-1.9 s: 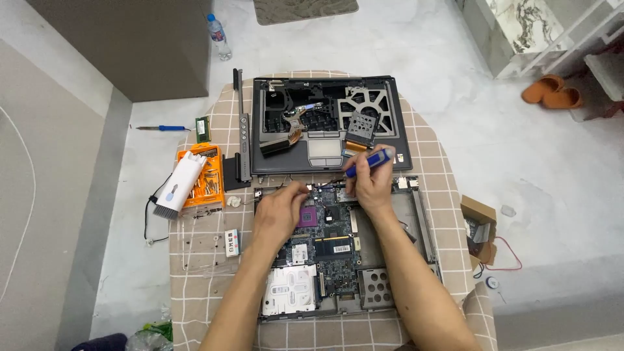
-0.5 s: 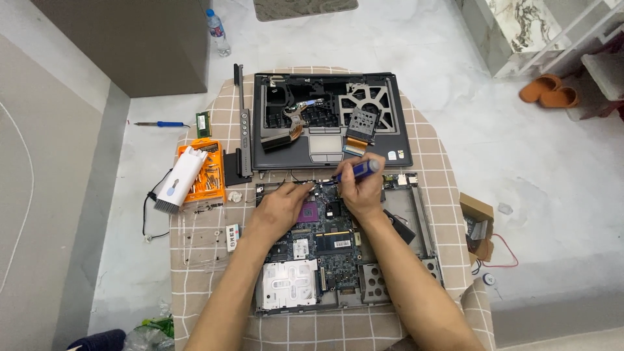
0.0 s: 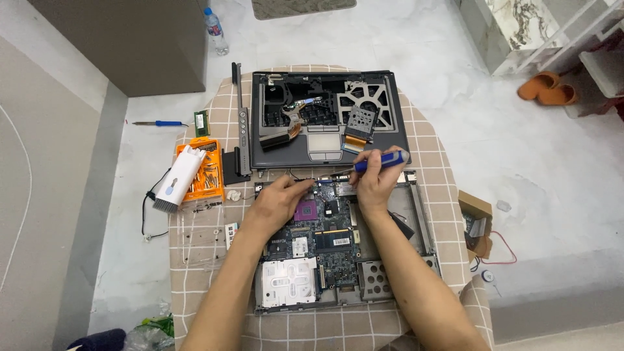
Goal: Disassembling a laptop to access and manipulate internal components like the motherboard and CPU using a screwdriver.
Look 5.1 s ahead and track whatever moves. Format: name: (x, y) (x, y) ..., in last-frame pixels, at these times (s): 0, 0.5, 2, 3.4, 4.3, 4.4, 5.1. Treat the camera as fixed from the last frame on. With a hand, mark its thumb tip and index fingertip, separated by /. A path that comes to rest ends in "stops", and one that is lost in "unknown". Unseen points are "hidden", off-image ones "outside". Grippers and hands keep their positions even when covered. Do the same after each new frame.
blue-handled screwdriver: (374, 163) (373, 162) (363, 169) (349, 156) stops
left hand: (304, 191)/(311, 185) (303, 187)/(307, 181) (304, 194)/(306, 193) (309, 206)/(309, 195) (305, 206)/(308, 198) (305, 206)/(305, 197) (295, 200)/(298, 191)
right hand: (380, 150)/(386, 152) (383, 147)/(386, 150) (358, 157)/(365, 163) (326, 169)/(331, 166) (323, 173)/(328, 171) stops

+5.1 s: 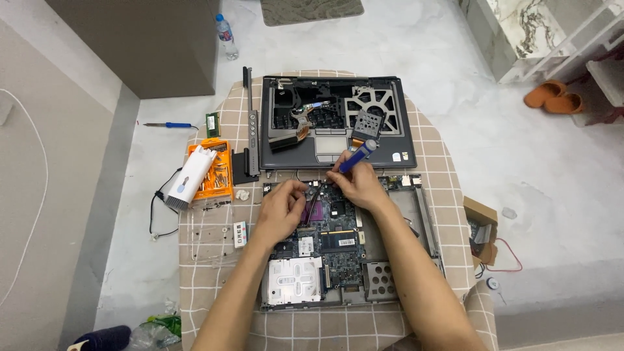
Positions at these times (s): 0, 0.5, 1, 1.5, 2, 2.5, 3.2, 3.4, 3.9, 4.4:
blue-handled screwdriver: (353, 160) (353, 161) (351, 161) (353, 161) (378, 148) (374, 151) (375, 171) (374, 167) (379, 165) (378, 164)
left hand: (302, 200)/(305, 192) (308, 226)/(303, 198) (314, 231)/(303, 201) (324, 211)/(309, 204) (325, 197)/(324, 208) (358, 237)/(365, 236) (366, 251)/(366, 247) (352, 242)/(365, 239) (331, 212)/(346, 200) (309, 217)/(333, 208)
right hand: (331, 175)/(335, 173) (331, 175)/(335, 173) (331, 176)/(335, 173) (331, 176)/(336, 172) (355, 149)/(362, 151) (346, 159)/(354, 156) (358, 160)/(347, 163) (372, 149)/(344, 158) (368, 147)/(360, 163) (372, 144)/(363, 162)

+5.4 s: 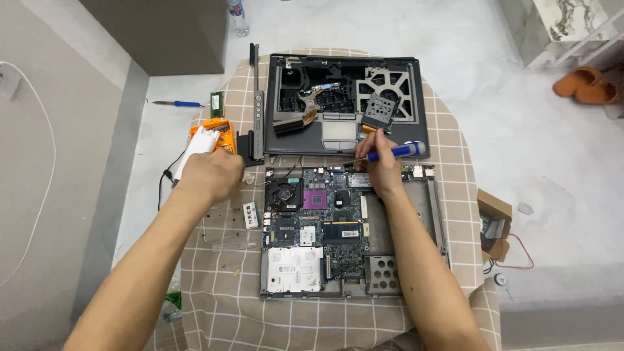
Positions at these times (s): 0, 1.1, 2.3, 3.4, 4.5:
blue-handled screwdriver: (384, 154) (383, 154) (380, 160) (369, 163) (372, 159)
left hand: (232, 186)/(231, 176) (237, 173)/(239, 175) (305, 169)/(310, 165) (307, 178)/(315, 174) (313, 178)/(314, 184)
right hand: (381, 127)/(363, 155) (376, 129)/(360, 153) (361, 149)/(361, 162) (344, 157)/(347, 169) (349, 146)/(352, 163)

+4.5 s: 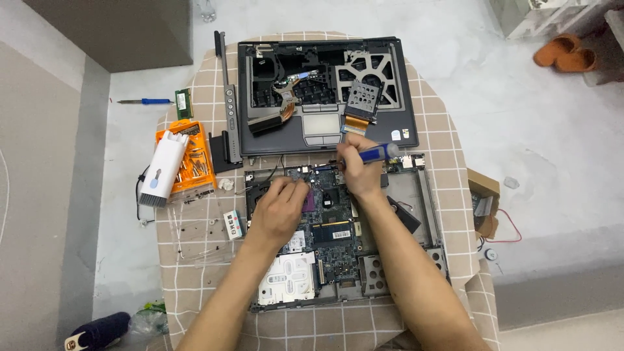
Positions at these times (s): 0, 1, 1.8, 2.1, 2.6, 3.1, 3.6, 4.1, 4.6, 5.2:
blue-handled screwdriver: (365, 157) (345, 135) (357, 132) (357, 131) (352, 133) (348, 135) (348, 131) (348, 126) (340, 129) (336, 130)
left hand: (302, 183)/(304, 189) (301, 210)/(300, 189) (303, 192)/(309, 181) (302, 193)/(308, 181) (301, 195)/(300, 179) (291, 189)/(292, 186) (297, 200)/(288, 187) (295, 200)/(294, 191) stops
right hand: (339, 144)/(343, 162) (323, 140)/(332, 155) (329, 134)/(336, 153) (330, 135)/(335, 154) (326, 138)/(334, 155) (325, 141)/(334, 158) (314, 130)/(335, 128) (348, 110)/(342, 111) (336, 117)/(336, 117) (328, 123)/(328, 126)

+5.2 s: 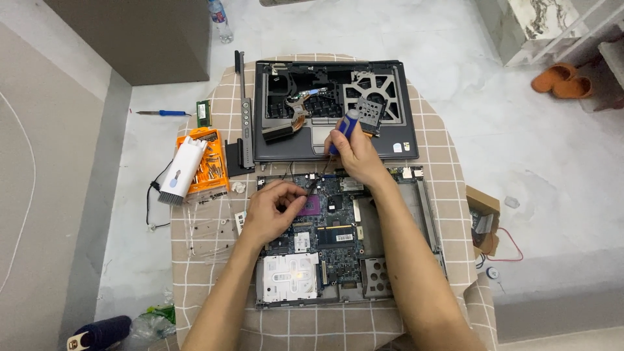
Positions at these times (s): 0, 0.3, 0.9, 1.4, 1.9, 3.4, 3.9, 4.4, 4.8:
blue-handled screwdriver: (340, 137) (361, 131) (470, 142) (415, 130) (351, 136) (345, 138) (343, 140) stops
black tweezers: (311, 188) (311, 190) (310, 188) (309, 190) (312, 187) (313, 187) (314, 188) (311, 194) (315, 201)
left hand: (301, 200)/(303, 195) (303, 200)/(303, 195) (301, 203)/(303, 196) (302, 200)/(302, 195) (304, 202)/(306, 196) (304, 202)/(308, 196) (306, 204)/(306, 194) (309, 206)/(301, 182) (319, 228)/(299, 174)
right hand: (333, 131)/(333, 135) (375, 104)/(352, 119) (514, 119)/(491, 102) (452, 113)/(433, 101) (345, 127)/(353, 121) (338, 129)/(344, 125) (335, 136)/(338, 129) (335, 139)/(337, 133) (339, 142)/(340, 138)

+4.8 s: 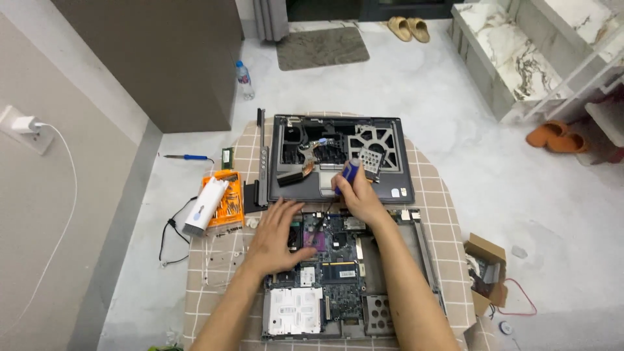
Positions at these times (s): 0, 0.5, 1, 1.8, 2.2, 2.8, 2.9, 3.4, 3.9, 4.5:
left hand: (321, 252)/(305, 204) (318, 245)/(300, 198) (313, 237)/(295, 197) (316, 240)/(297, 196) (312, 238)/(294, 193) (311, 240)/(291, 192) (310, 237)/(291, 192) (300, 231)/(293, 194) (308, 227)/(299, 228) (337, 230)/(325, 234)

